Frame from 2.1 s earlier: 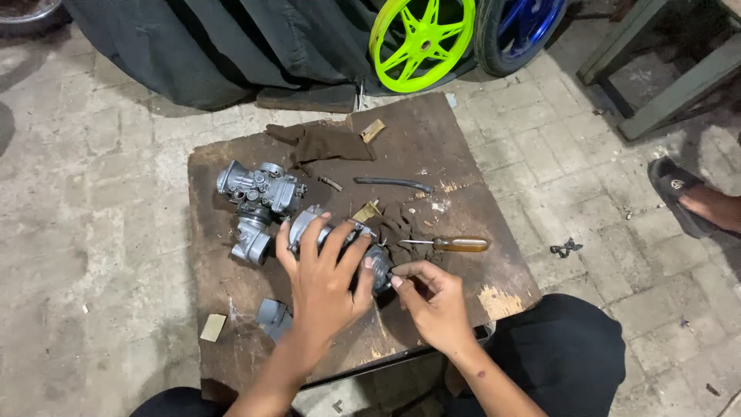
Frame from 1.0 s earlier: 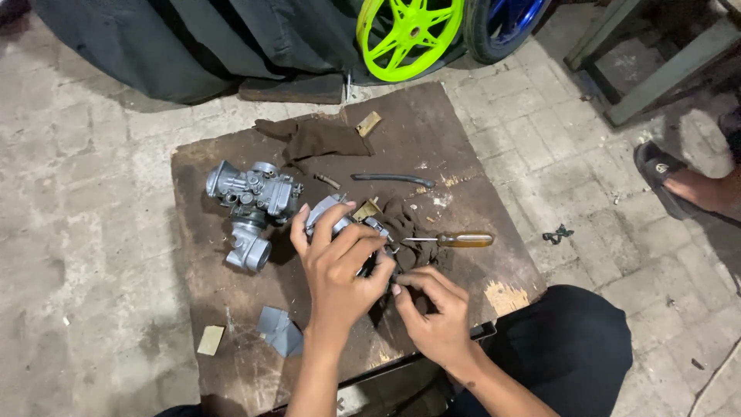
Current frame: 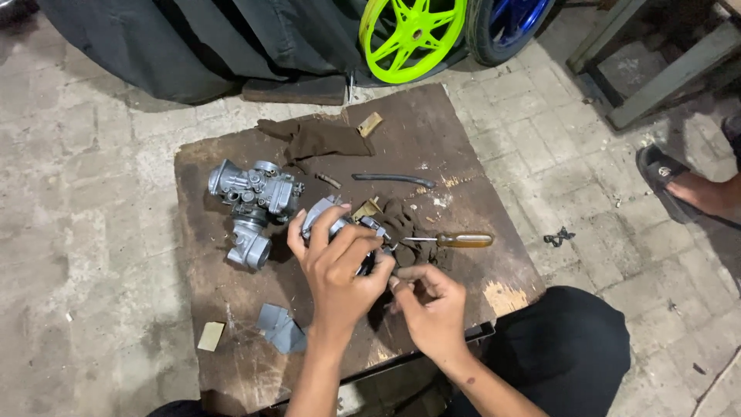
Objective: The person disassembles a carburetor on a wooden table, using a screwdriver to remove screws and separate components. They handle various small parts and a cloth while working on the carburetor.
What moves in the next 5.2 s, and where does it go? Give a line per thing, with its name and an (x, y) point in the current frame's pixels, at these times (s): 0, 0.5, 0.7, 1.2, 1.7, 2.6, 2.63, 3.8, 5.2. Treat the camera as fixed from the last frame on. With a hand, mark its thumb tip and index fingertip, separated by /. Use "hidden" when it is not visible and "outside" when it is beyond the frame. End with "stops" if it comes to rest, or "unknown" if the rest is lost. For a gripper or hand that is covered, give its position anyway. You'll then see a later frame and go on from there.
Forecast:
metal carburetor with cream cap: (345, 236) (343, 239) (343, 236) (343, 237) (345, 235) (346, 238) (346, 238) (358, 245) (382, 238)
small folded sandpaper piece: (393, 277) (391, 279) (389, 281) (387, 286) (391, 283) (392, 281) (394, 279) (400, 274) (412, 271)
left hand: (377, 242)/(382, 247) (374, 243)/(376, 251) (373, 243)/(378, 253) (375, 244)/(379, 252) (376, 242)/(380, 249) (380, 245)/(381, 249) (378, 246)/(381, 248) (362, 252)/(328, 227) (399, 289)/(402, 251)
right hand: (397, 280)/(394, 281) (392, 280)/(391, 281) (390, 285)/(389, 282) (388, 290)/(387, 287) (391, 289)/(389, 288) (394, 287)/(392, 282) (397, 283)/(395, 279) (398, 279)/(393, 261) (415, 277)/(411, 268)

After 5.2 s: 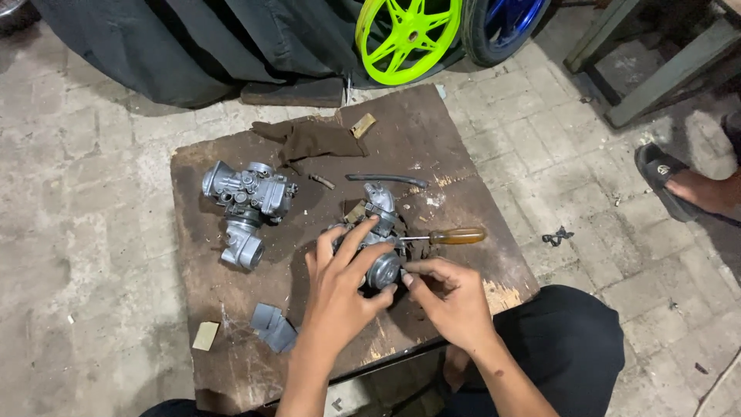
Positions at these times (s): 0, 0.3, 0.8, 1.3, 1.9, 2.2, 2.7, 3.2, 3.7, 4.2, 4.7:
small folded sandpaper piece: (403, 272) (395, 278) stops
right hand: (406, 278)/(402, 269) (400, 282)/(393, 274) (397, 286)/(393, 280) (393, 287)/(389, 285) (392, 282)/(391, 284) (392, 288)/(392, 288) (395, 283)/(394, 282) (395, 279)/(393, 280) (394, 281)/(393, 278) (395, 284)/(395, 285) (400, 285)/(395, 284)

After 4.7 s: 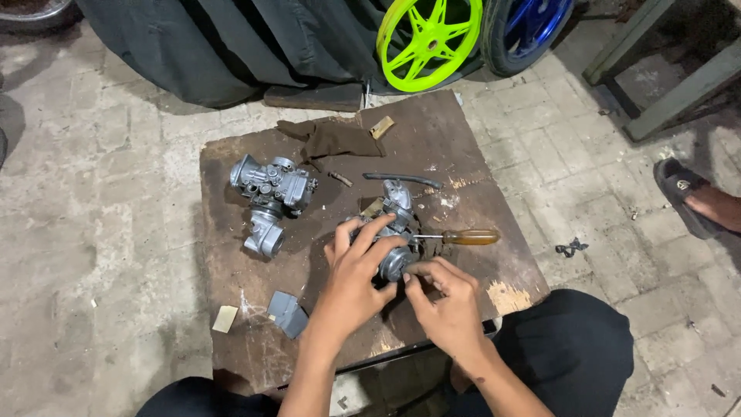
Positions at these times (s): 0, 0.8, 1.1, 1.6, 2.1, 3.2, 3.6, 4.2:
small folded sandpaper piece: (405, 273) (407, 274) (404, 275) (404, 275) (431, 261) (410, 272) (404, 271) (403, 270)
left hand: (393, 284)/(406, 251) (396, 285)/(405, 252) (391, 284)/(405, 251) (394, 284)/(405, 248) (410, 282)/(364, 223) (386, 275)/(355, 231) (392, 276)/(356, 228) (397, 280)/(364, 231)
right hand: (410, 276)/(406, 274) (413, 279)/(406, 275) (405, 273)/(402, 276) (404, 276)/(403, 276) (434, 264)/(430, 253) (414, 277)/(410, 275) (406, 275)/(405, 270) (407, 272)/(404, 266)

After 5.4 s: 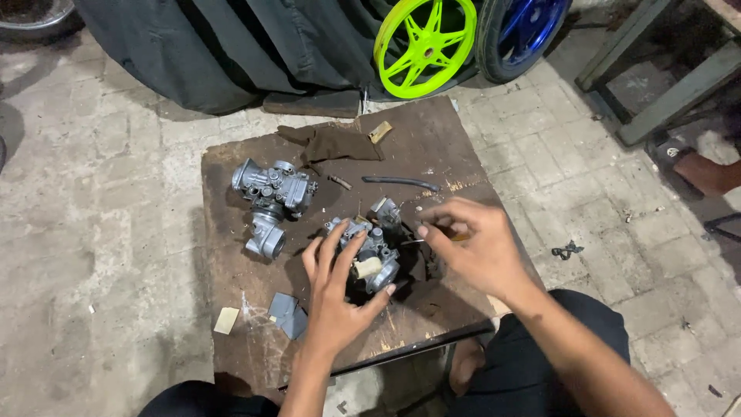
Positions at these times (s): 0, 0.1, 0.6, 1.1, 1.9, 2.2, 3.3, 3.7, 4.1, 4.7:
small folded sandpaper piece: (420, 225) (415, 217) (404, 249) (407, 261) (408, 269) stops
left hand: (391, 286)/(366, 233) (394, 287)/(365, 233) (404, 295)/(389, 247) (403, 296)/(392, 247) (400, 298)/(396, 250) (404, 296)/(395, 250) (401, 300)/(396, 251) stops
right hand: (421, 228)/(415, 223) (416, 220)/(410, 216) (401, 250)/(397, 251) (407, 262)/(400, 262) (408, 274)/(403, 268) (411, 269)/(406, 267) (411, 277)/(399, 271) (407, 277)/(405, 274) stops

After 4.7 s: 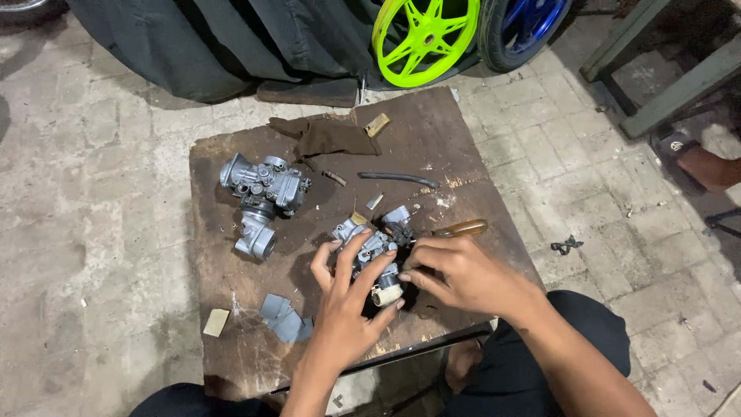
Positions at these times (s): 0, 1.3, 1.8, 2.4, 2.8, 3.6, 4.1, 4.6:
small folded sandpaper piece: (403, 273) (406, 262) (405, 275) (404, 276) (403, 277) (403, 269) (407, 259) (405, 267)
right hand: (401, 279)/(407, 276) (408, 265)/(425, 283) (406, 282)/(407, 275) (405, 277)/(405, 270) (406, 282)/(402, 276) (404, 274)/(406, 268) (404, 263)/(422, 273) (409, 271)/(417, 272)

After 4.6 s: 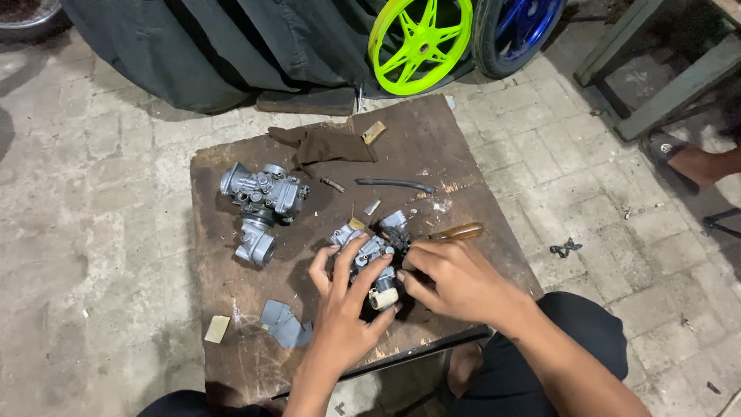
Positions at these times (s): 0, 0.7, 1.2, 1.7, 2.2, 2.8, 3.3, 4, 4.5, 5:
right hand: (406, 273)/(414, 274) (400, 279)/(405, 278) (401, 274)/(412, 278) (400, 282)/(411, 284) (406, 270)/(423, 288) (401, 267)/(407, 278) (401, 280)/(414, 277) (405, 274)/(403, 283) (401, 282)/(411, 281) (403, 265)/(416, 288)

